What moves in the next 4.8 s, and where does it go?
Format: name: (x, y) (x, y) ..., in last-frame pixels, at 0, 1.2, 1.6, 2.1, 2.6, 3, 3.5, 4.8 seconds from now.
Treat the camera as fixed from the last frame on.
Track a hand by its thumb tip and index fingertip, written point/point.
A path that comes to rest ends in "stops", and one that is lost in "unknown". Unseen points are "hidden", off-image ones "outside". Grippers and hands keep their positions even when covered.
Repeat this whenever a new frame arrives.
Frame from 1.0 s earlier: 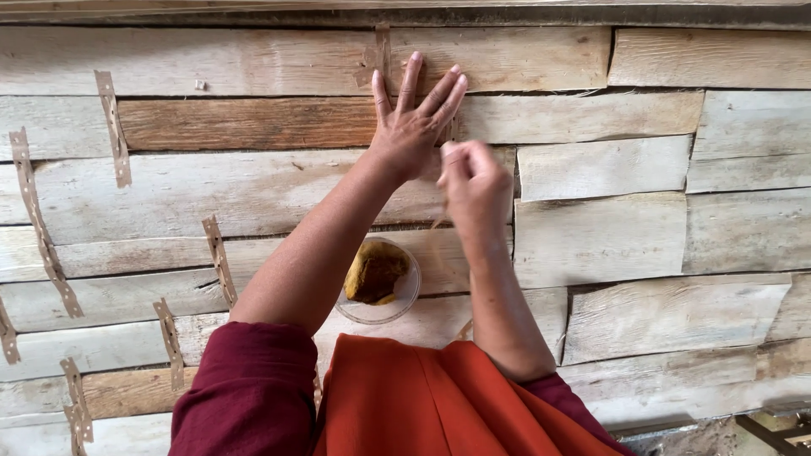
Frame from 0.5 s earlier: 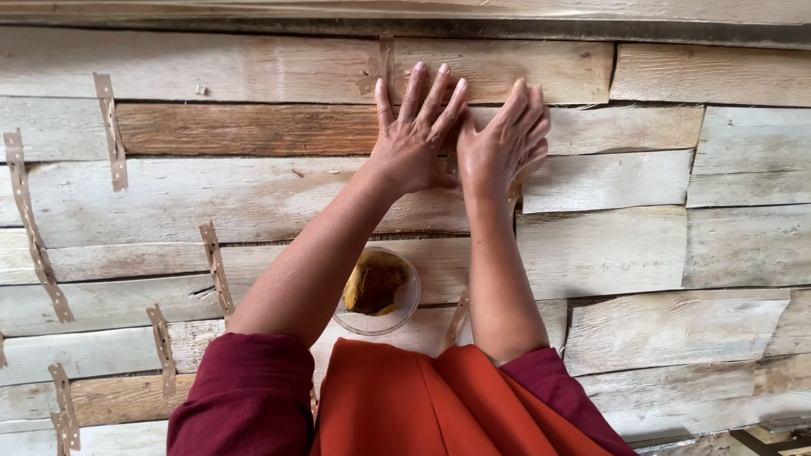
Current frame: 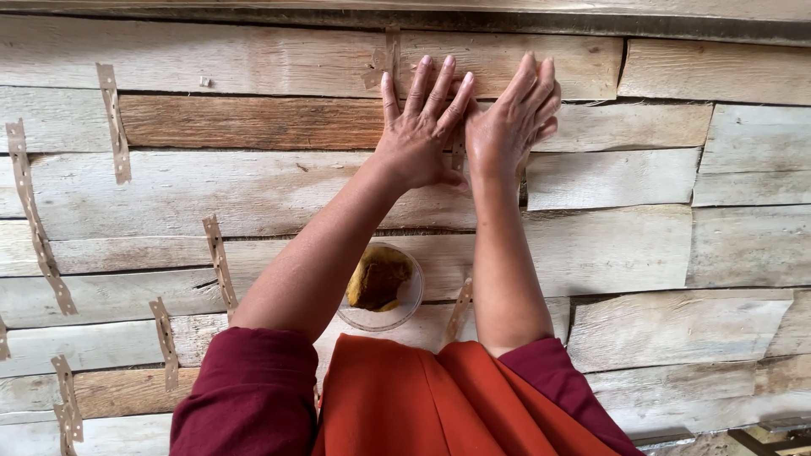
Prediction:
long brown perforated paper tape strip: (461, 308) (447, 373) (367, 350) (374, 317) (402, 283) (368, 293) (366, 297) outside
left hand: (471, 187)/(469, 79) (473, 357)/(493, 321) (351, 377)/(361, 344) (328, 352)/(324, 353) (339, 347)/(346, 360) (346, 319)/(360, 339) (343, 326)/(355, 346) outside/(437, 436)
right hand: (466, 83)/(533, 56) (534, 372)/(563, 362) (490, 311)/(519, 291) (523, 268)/(541, 239) (602, 233)/(584, 200) (544, 282)/(588, 263) (374, 312)/(352, 286) outside

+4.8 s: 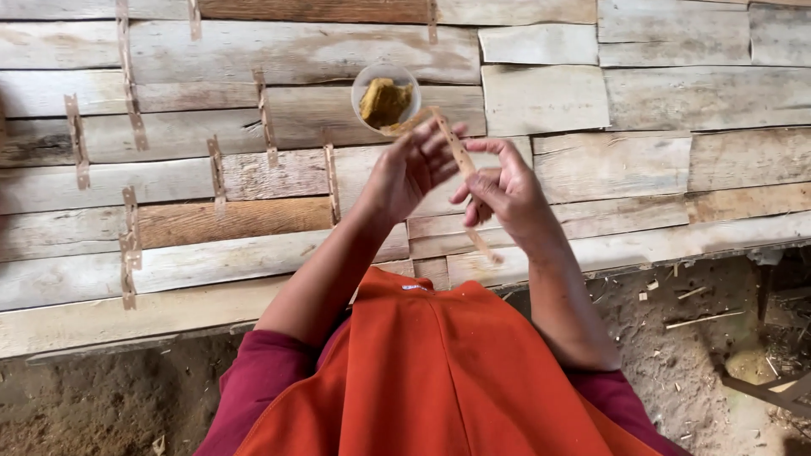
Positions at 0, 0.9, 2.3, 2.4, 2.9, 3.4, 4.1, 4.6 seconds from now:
long brown perforated paper tape strip: (459, 155) (538, 132) (490, 90) (490, 90) (489, 87) (486, 93) stops
left hand: (427, 133)/(446, 115) (532, 89)/(527, 85) (474, 20)/(471, 22) (472, 22)/(470, 20) (477, 23)/(483, 6) (480, 40)/(481, 12) (485, 60)/(481, 13) (479, 70)/(484, 51)
right hand: (468, 177)/(469, 147) (536, 159)/(540, 165) (494, 117)/(496, 126) (494, 116)/(496, 126) (491, 117)/(493, 126) stops

